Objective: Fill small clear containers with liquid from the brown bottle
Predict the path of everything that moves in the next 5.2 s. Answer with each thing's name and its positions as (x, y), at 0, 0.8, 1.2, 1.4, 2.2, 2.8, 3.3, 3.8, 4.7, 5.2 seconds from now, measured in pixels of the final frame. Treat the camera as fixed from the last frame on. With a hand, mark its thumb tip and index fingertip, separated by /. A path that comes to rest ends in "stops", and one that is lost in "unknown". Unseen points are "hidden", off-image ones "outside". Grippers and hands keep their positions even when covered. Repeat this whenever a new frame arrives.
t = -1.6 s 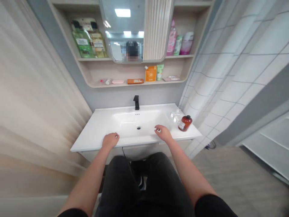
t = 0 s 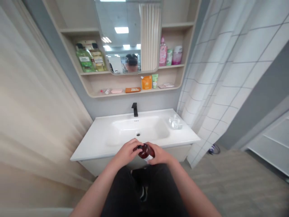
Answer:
brown bottle: (147, 153) (143, 154) (150, 151) (155, 145) (149, 144) (91, 140) (88, 139) stops
small black bottle cap: (140, 147) (135, 149) (110, 140) (101, 135) (102, 129) stops
small clear container: (177, 125) (177, 125) (177, 125) (177, 125) (177, 125) (177, 125) (177, 125) (174, 125) (134, 138) (134, 138)
left hand: (142, 149)/(144, 146) (136, 149)/(139, 149) (112, 140)/(111, 139) (103, 136)/(101, 136) (112, 135)/(110, 130) (97, 141)/(88, 141) unknown
right hand: (147, 164)/(143, 148) (144, 164)/(140, 148) (149, 160)/(149, 145) (152, 153)/(154, 140) (145, 151)/(149, 139) (146, 146)/(148, 138) (172, 128)/(185, 123) (171, 128)/(178, 126) (135, 143)/(136, 136) (134, 143)/(135, 136)

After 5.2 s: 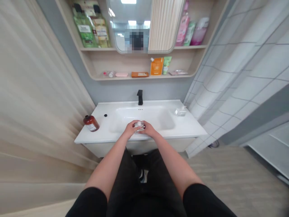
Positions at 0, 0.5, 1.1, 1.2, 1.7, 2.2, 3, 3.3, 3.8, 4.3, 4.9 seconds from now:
brown bottle: (92, 124) (92, 124) (92, 124) (92, 124) (92, 124) (92, 124) (92, 124) (92, 123) (87, 123) (74, 129) (81, 131)
small clear container: (140, 127) (139, 127) (139, 127) (139, 127) (140, 127) (139, 127) (139, 127) (139, 127) (129, 127) (100, 127) (95, 127)
white pump top with tube: (139, 124) (139, 123) (138, 123) (138, 124) (135, 120) (87, 141) (84, 130) hidden hidden hidden hidden
left hand: (141, 127)/(139, 122) (141, 127)/(140, 121) (141, 127)/(139, 119) (141, 126)/(140, 119) (136, 122)/(136, 119) (92, 140)/(86, 141) (86, 133)/(81, 132) (93, 123)/(82, 116) (91, 123)/(82, 117) (82, 130)/(72, 122) (90, 132)/(81, 123)
right hand: (138, 132)/(139, 124) (138, 132)/(139, 124) (138, 132)/(139, 124) (138, 132)/(139, 124) (138, 133)/(139, 124) (138, 133)/(139, 124) (138, 133)/(139, 124) (138, 132)/(139, 124) (127, 133)/(129, 124) (98, 132)/(103, 123) (104, 132)/(105, 120)

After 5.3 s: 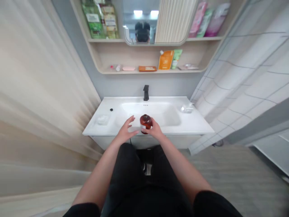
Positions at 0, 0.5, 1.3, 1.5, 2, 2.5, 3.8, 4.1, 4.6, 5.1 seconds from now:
brown bottle: (146, 123) (187, 117) (178, 114) (159, 114) (149, 116) (147, 118) stops
small clear container: (103, 120) (103, 120) (114, 114) (126, 111) (135, 113) (136, 114) (138, 115) stops
left hand: (137, 130)/(133, 117) (113, 121)/(108, 117) (118, 117)/(111, 111) (129, 116)/(123, 108) (138, 117)/(134, 110) (137, 118)/(134, 110) (135, 119)/(139, 110) stops
right hand: (143, 129)/(145, 118) (182, 118)/(189, 113) (173, 116)/(179, 111) (154, 117)/(159, 110) (145, 122)/(148, 114) (145, 124)/(146, 115) stops

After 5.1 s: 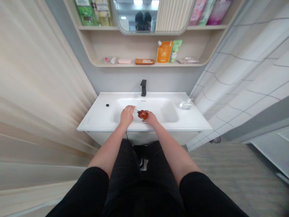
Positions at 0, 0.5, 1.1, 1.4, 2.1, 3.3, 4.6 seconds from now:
small clear container: (134, 112) (134, 111) (134, 111) (134, 111) (134, 111) (135, 109) (137, 103)
left hand: (131, 114)/(135, 107) (131, 114)/(135, 107) (130, 114)/(136, 107) (131, 114)/(136, 107) (131, 114)/(137, 107) (131, 113)/(137, 106) (134, 108)/(141, 103)

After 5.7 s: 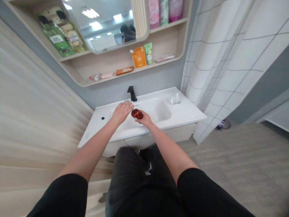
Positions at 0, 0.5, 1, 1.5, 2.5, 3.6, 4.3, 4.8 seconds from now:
brown bottle: (137, 115) (138, 113) (138, 113) (139, 113) (138, 114) (139, 115) (185, 106) (184, 106)
small clear container: (127, 103) (129, 101) (129, 98) (130, 98) (129, 99) (114, 123) (116, 123) (117, 122)
left hand: (128, 111)/(134, 107) (131, 109)/(136, 107) (132, 109)/(138, 106) (132, 109)/(138, 107) (131, 111)/(138, 108) (119, 123)/(113, 121) stops
right hand: (134, 121)/(137, 111) (134, 119)/(137, 109) (134, 119)/(138, 109) (134, 119)/(138, 109) (134, 120)/(137, 110) (135, 119)/(139, 111) (179, 108)/(187, 103) (168, 114)/(171, 111)

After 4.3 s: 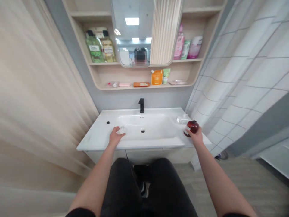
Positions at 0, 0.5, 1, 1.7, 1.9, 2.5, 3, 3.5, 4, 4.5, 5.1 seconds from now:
small clear container: (121, 130) (122, 130) (134, 134) (140, 133) (140, 133) (140, 133) (138, 132) (139, 132) (141, 133) (145, 130) (144, 130)
white pump top with tube: hidden hidden hidden (98, 134) (122, 130) (136, 129) (136, 129) (137, 129) (140, 129) (144, 127) (143, 128)
left hand: (125, 134)/(120, 128) (126, 133)/(120, 127) (130, 136)/(129, 129) (101, 133)/(100, 133) (124, 130)/(123, 129) (139, 131)/(139, 128) (138, 130)/(138, 125) (139, 131)/(138, 127) (140, 129)/(140, 125) (143, 127)/(144, 124) (142, 129)/(143, 126)
right hand: (186, 129)/(193, 126) (176, 133)/(179, 131) (136, 140)/(137, 129) (138, 138)/(140, 129) (138, 139)/(139, 129) (137, 139)/(139, 129) (137, 138)/(139, 130) (137, 138)/(139, 130) (138, 138)/(141, 129) (143, 135)/(145, 127) (142, 136)/(144, 128)

